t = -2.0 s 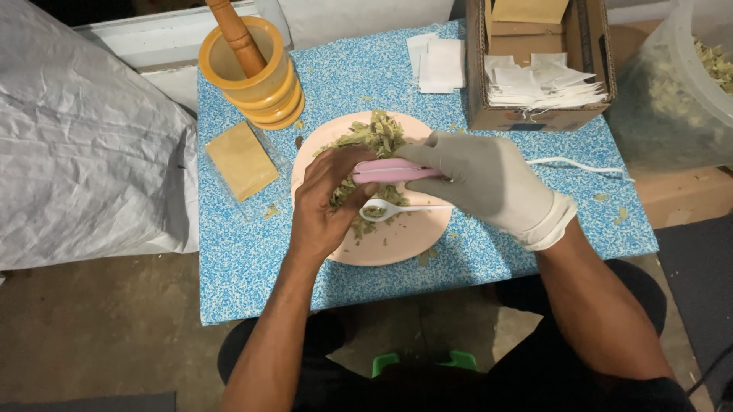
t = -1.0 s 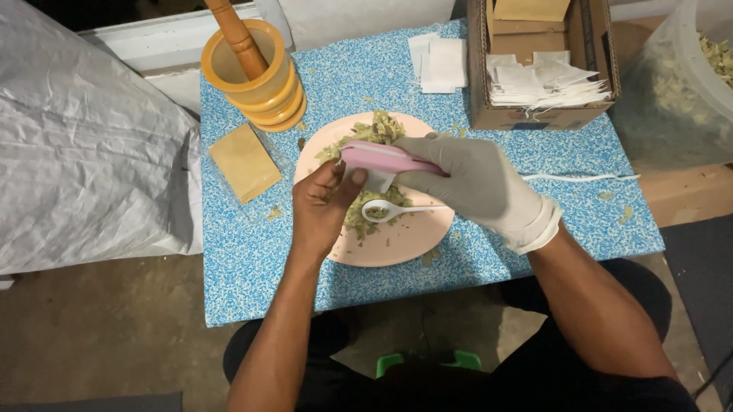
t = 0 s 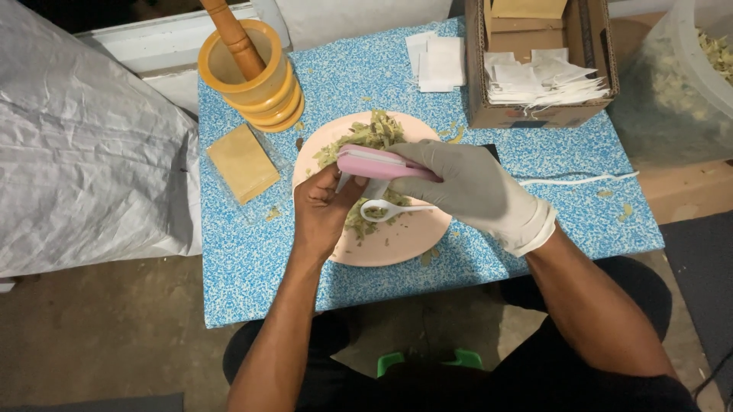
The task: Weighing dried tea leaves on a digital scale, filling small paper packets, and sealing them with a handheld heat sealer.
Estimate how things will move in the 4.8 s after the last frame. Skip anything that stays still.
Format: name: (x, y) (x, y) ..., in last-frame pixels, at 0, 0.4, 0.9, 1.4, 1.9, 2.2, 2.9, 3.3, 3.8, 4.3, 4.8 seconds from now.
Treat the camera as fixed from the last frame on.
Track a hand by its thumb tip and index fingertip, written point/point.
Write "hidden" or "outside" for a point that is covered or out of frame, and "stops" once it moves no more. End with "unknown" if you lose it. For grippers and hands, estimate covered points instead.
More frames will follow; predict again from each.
pink handheld heat sealer: (387, 165) (387, 165) (388, 169) (385, 180) (378, 198) (378, 195) (383, 176) (380, 178) (382, 174) stops
white paper tea bag: (369, 184) (370, 184) (368, 184) (366, 195) (363, 213) (362, 209) (366, 190) (366, 195) (367, 193) stops
left hand: (364, 174)/(367, 159) (364, 180)/(370, 179) (333, 164)/(352, 151) (335, 158)/(355, 151) (340, 166)/(353, 167) (343, 171)/(350, 158) (362, 201)/(361, 155) (364, 187)/(360, 154) (360, 183)/(351, 146) stops
right hand: (387, 187)/(393, 149) (387, 186)/(393, 148) (390, 191)/(393, 153) (386, 201)/(387, 170) (385, 213)/(379, 182) (384, 211)/(380, 178) (389, 202)/(385, 165) (387, 200)/(384, 160) (388, 196)/(385, 152) (389, 195)/(387, 151) (391, 193)/(391, 152)

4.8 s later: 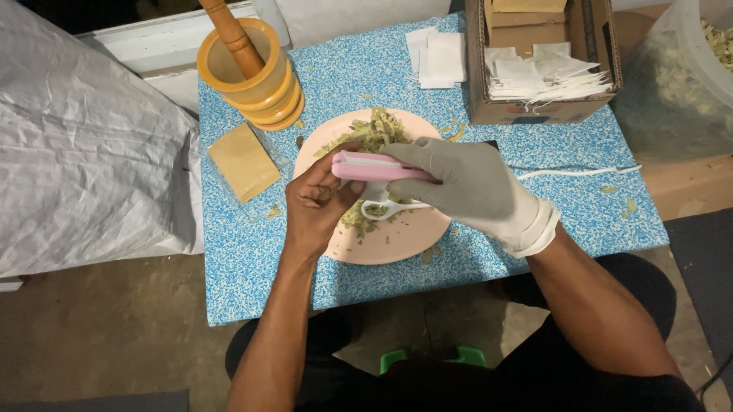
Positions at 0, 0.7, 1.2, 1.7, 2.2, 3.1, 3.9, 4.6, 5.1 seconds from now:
pink handheld heat sealer: (384, 169) (383, 165) (385, 163) (389, 152) (396, 142) (393, 147) stops
white paper tea bag: (371, 188) (370, 185) (371, 181) (371, 172) (377, 160) (375, 167) (378, 170) (381, 173) (384, 172)
left hand: (363, 182)/(352, 143) (369, 180)/(356, 139) (372, 178)/(355, 135) (375, 175)/(365, 140) (347, 160)/(356, 146) (360, 163)/(366, 154) (361, 165)/(365, 156) (371, 164)/(373, 164) (377, 168)/(376, 165)
right hand: (391, 190)/(391, 148) (391, 184)/(391, 146) (394, 178)/(391, 141) (398, 175)/(396, 135) (401, 160)/(403, 127) (405, 162)/(406, 140) (408, 162)/(407, 145) (405, 165)/(403, 149) (408, 170)/(406, 153)

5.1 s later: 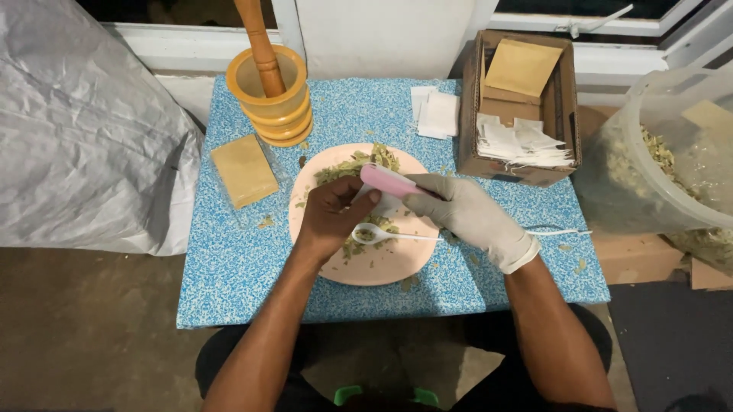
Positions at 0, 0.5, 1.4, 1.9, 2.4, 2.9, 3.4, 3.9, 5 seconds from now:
left hand: (379, 195)/(377, 193) (378, 195)/(376, 197) (381, 198)/(376, 197) (383, 199)/(378, 203) stops

